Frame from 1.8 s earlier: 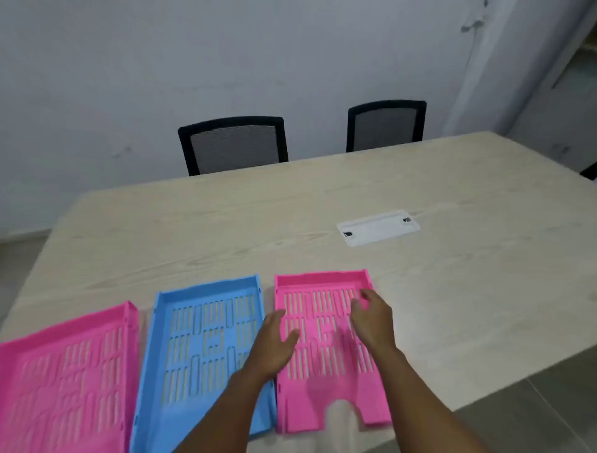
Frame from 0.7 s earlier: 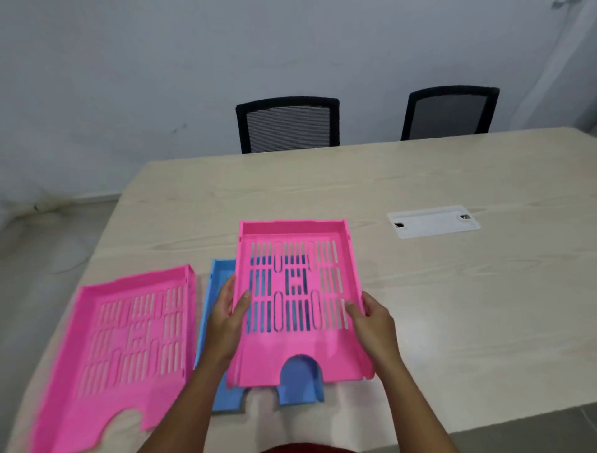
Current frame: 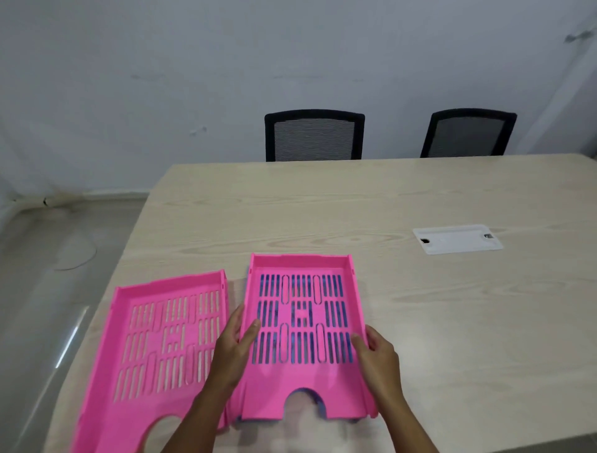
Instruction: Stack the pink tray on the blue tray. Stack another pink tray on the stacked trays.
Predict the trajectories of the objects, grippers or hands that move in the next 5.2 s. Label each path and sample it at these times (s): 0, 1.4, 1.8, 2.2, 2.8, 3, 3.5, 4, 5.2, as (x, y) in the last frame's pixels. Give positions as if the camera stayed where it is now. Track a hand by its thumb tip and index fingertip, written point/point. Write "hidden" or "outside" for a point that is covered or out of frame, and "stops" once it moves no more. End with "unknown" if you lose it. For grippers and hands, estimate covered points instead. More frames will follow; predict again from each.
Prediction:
pink plastic tray: (168, 353) (168, 353) (168, 353) (168, 353) (168, 353) (168, 353) (170, 353) (173, 346) (307, 301)
left hand: (260, 321)/(245, 301) (265, 332)/(240, 315) (264, 324)/(247, 310) (268, 328)/(247, 312) (237, 333)/(229, 314) (201, 336)/(203, 322) (102, 372)/(95, 359) (84, 381)/(94, 371) (262, 320)/(250, 314)
right hand: (355, 336)/(347, 335) (353, 322)/(345, 312) (359, 315)/(351, 307) (361, 318)/(352, 310) (341, 309)/(343, 288) (299, 313)/(300, 292) (199, 349)/(213, 317) (194, 355)/(224, 331) (370, 314)/(370, 298)

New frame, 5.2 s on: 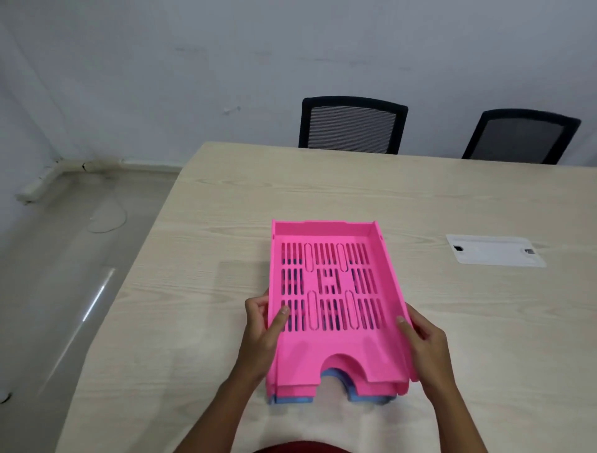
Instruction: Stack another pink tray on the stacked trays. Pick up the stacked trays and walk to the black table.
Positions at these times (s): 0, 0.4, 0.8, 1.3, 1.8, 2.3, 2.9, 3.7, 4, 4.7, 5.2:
pink plastic tray: (330, 327) (330, 327) (330, 327) (332, 321) (326, 329) (267, 349) (86, 392) outside outside outside outside
blue plastic tray: (329, 336) (329, 336) (329, 336) (330, 330) (325, 338) (271, 357) (105, 395) outside outside outside outside
pink plastic tray: (330, 296) (330, 299) (332, 300) (331, 300) (323, 308) (261, 329) (71, 373) outside outside outside outside
left hand: (287, 311)/(275, 303) (287, 313)/(275, 307) (289, 314)/(275, 302) (291, 311)/(281, 300) (284, 339)/(280, 324) (214, 386)/(215, 364) outside outside outside unknown
right hand: (397, 319)/(398, 302) (396, 323)/(396, 305) (401, 326)/(396, 320) (391, 315)/(373, 320) (385, 325)/(365, 321) (322, 340)/(306, 327) (104, 369)/(135, 354) outside outside outside outside

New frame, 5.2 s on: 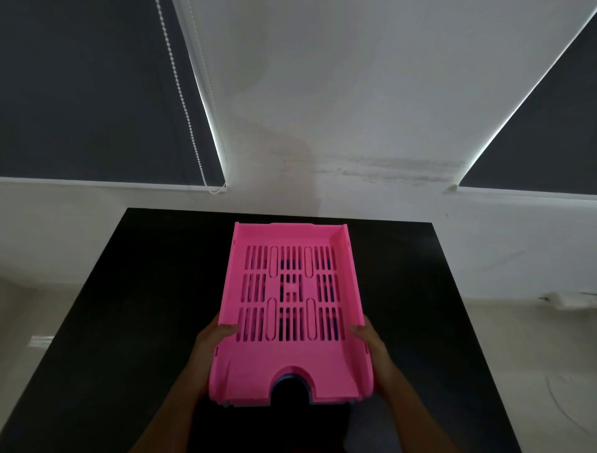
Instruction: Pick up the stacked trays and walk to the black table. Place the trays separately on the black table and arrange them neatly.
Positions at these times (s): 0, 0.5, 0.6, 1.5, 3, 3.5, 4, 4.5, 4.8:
pink plastic tray: (291, 323) (295, 318) (295, 318) (295, 318) (295, 318) (291, 315) (230, 304) (168, 320) (180, 323)
pink plastic tray: (291, 304) (300, 296) (312, 286) (420, 322) (408, 321) stops
left hand: (242, 330)/(246, 311) (251, 309)/(255, 285) (263, 298)/(267, 276) (405, 318)/(375, 298) (276, 297)/(263, 274) (251, 328)/(246, 311) (151, 317)/(168, 314) (69, 343)/(82, 334) (84, 343)/(98, 342)
right hand: (349, 331)/(343, 313) (355, 317)/(352, 290) (376, 311)/(370, 284) (490, 334)/(478, 313) (379, 314)/(380, 302) (344, 326)/(340, 316) (262, 317)/(261, 305) (181, 329)/(184, 314) (187, 337)/(193, 322)

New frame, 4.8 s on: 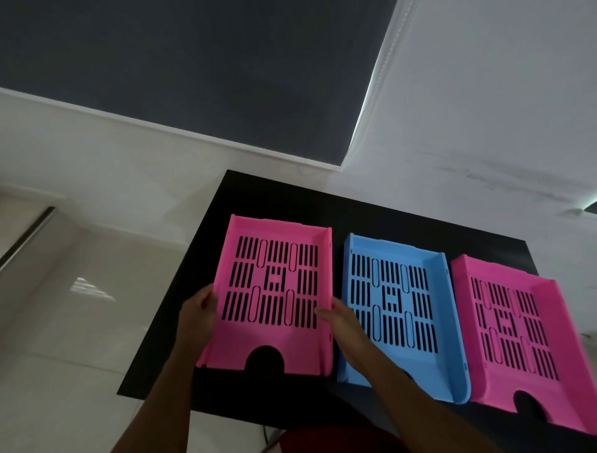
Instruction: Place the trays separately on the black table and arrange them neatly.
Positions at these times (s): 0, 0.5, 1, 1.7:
left hand: (216, 298)/(226, 299) (278, 284)/(263, 261) (356, 325)/(332, 289) (361, 325)/(347, 290)
right hand: (315, 311)/(313, 297) (383, 306)/(383, 298) (462, 332)/(480, 327) (463, 346)/(460, 333)

